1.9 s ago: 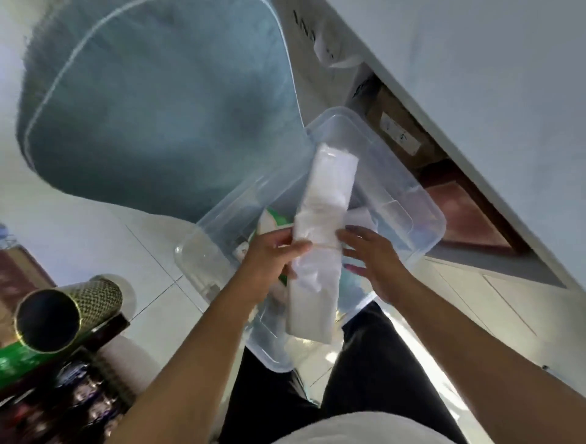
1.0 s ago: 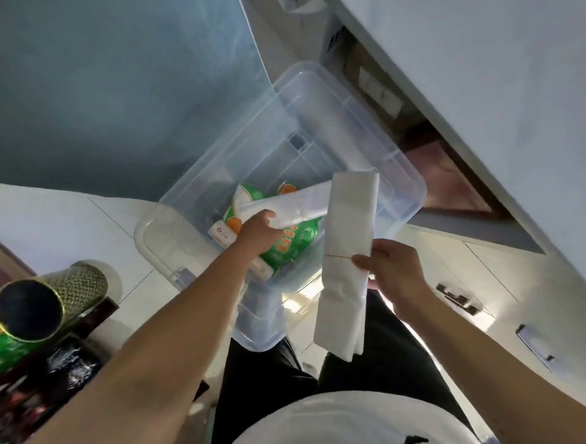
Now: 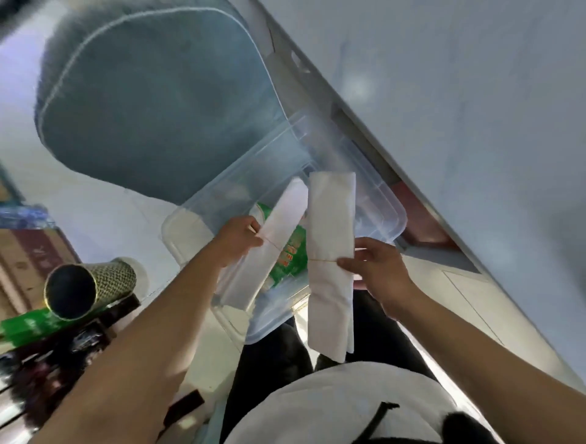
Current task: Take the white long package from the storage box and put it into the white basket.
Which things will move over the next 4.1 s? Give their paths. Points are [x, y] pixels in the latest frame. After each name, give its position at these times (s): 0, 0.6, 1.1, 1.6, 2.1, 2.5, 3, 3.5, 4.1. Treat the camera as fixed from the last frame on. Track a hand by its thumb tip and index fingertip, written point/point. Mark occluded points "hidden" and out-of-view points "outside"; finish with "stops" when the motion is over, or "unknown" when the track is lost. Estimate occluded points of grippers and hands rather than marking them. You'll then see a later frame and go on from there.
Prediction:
long white package with rubber band: [331, 263] [187, 294] [166, 432] outside hidden hidden hidden outside outside
long white package with rubber band: [267, 243] [173, 259] [203, 305] hidden hidden hidden hidden hidden hidden
left hand: [261, 243]/[258, 237] [198, 281]/[202, 241] [194, 366]/[216, 319] outside outside unknown
right hand: [338, 264]/[339, 251] [212, 277]/[216, 255] [230, 384]/[247, 338] outside outside unknown

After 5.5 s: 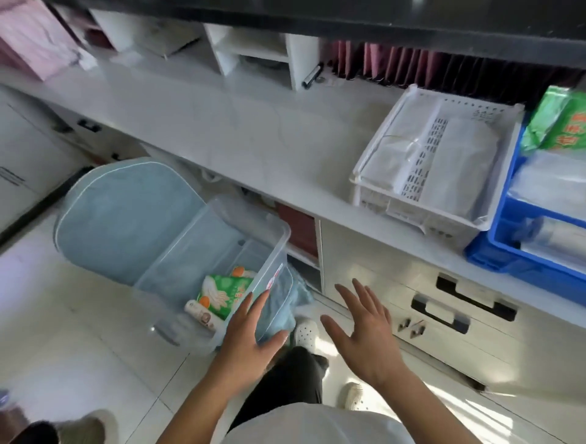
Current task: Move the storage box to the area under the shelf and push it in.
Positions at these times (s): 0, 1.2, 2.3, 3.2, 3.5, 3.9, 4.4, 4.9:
clear plastic storage box: [215, 273] [215, 273] [184, 302] [186, 307] [208, 320] [268, 343] outside outside
left hand: [286, 329]/[268, 287] [171, 323]/[155, 337] [128, 377]/[123, 374] [109, 364]/[116, 369] [130, 365]/[134, 371] [191, 320]/[192, 328] [358, 349]/[349, 344] outside
right hand: [322, 314]/[336, 282] [235, 293]/[242, 275] [233, 245]/[248, 239] [219, 253]/[231, 250] [248, 263]/[260, 269] [339, 322]/[349, 334] outside outside

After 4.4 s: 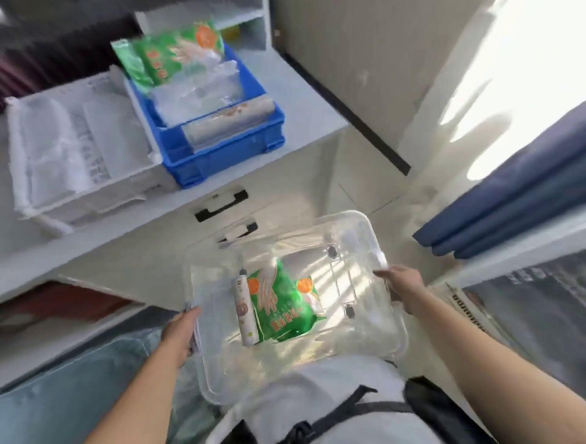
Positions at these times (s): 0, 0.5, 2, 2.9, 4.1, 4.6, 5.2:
clear plastic storage box: [295, 302] [448, 218] outside outside outside outside outside
left hand: [200, 313]/[198, 318] [343, 245]/[344, 256] [299, 8]/[299, 13] outside outside outside outside
right hand: [368, 279]/[379, 283] [498, 157]/[503, 171] outside/[394, 3] outside outside outside outside

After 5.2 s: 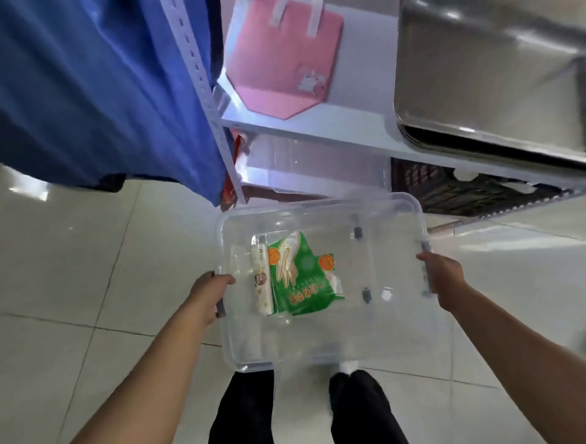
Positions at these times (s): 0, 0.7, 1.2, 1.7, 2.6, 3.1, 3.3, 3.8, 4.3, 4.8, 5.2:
clear plastic storage box: [330, 279] [311, 283] [318, 297] stops
clear plastic box lid: [316, 165] [316, 165] [316, 165] [316, 165] [334, 203] [321, 217] [331, 220] [317, 257] [313, 272] [312, 270] [318, 271]
left hand: [233, 280]/[231, 278] [256, 261]/[255, 262] [244, 257]/[241, 250] [283, 215]/[284, 198] [281, 205]/[284, 201] [274, 200]/[265, 182] [276, 202]/[270, 186] [271, 220]/[267, 204] [259, 256]/[257, 245] [256, 265]/[248, 252] [260, 264]/[255, 260]
right hand: [413, 258]/[417, 264] [366, 272]/[367, 276] [372, 270]/[379, 271] [353, 269]/[363, 258] [376, 244]/[397, 233] [388, 239]/[388, 232] [391, 242]/[389, 242] [375, 268]/[380, 278] [364, 288]/[368, 291] [364, 287]/[366, 284] [367, 286]/[368, 282]

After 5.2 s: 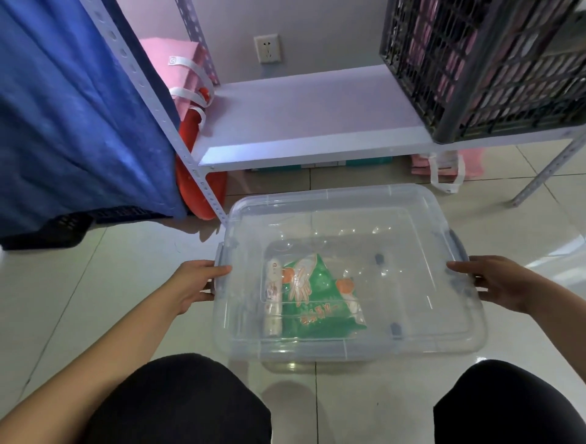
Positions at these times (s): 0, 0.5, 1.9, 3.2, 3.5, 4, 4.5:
clear plastic storage box: [343, 284] [343, 284] [343, 284] [313, 93] [304, 87] [306, 58] [310, 63]
clear plastic box lid: [343, 268] [340, 269] [335, 269] [317, 39] [304, 25] outside [314, 11]
left hand: [232, 270]/[227, 269] [236, 268]/[229, 271] [235, 272]/[228, 260] [135, 59]/[152, 60] [168, 67]/[132, 62] [231, 70]/[180, 16] [231, 112]/[242, 56]
right hand: [448, 270]/[446, 270] [443, 270]/[454, 265] [446, 256]/[456, 248] [512, 13]/[485, 20] [491, 22]/[521, 31] outside [376, 112]/[398, 40]

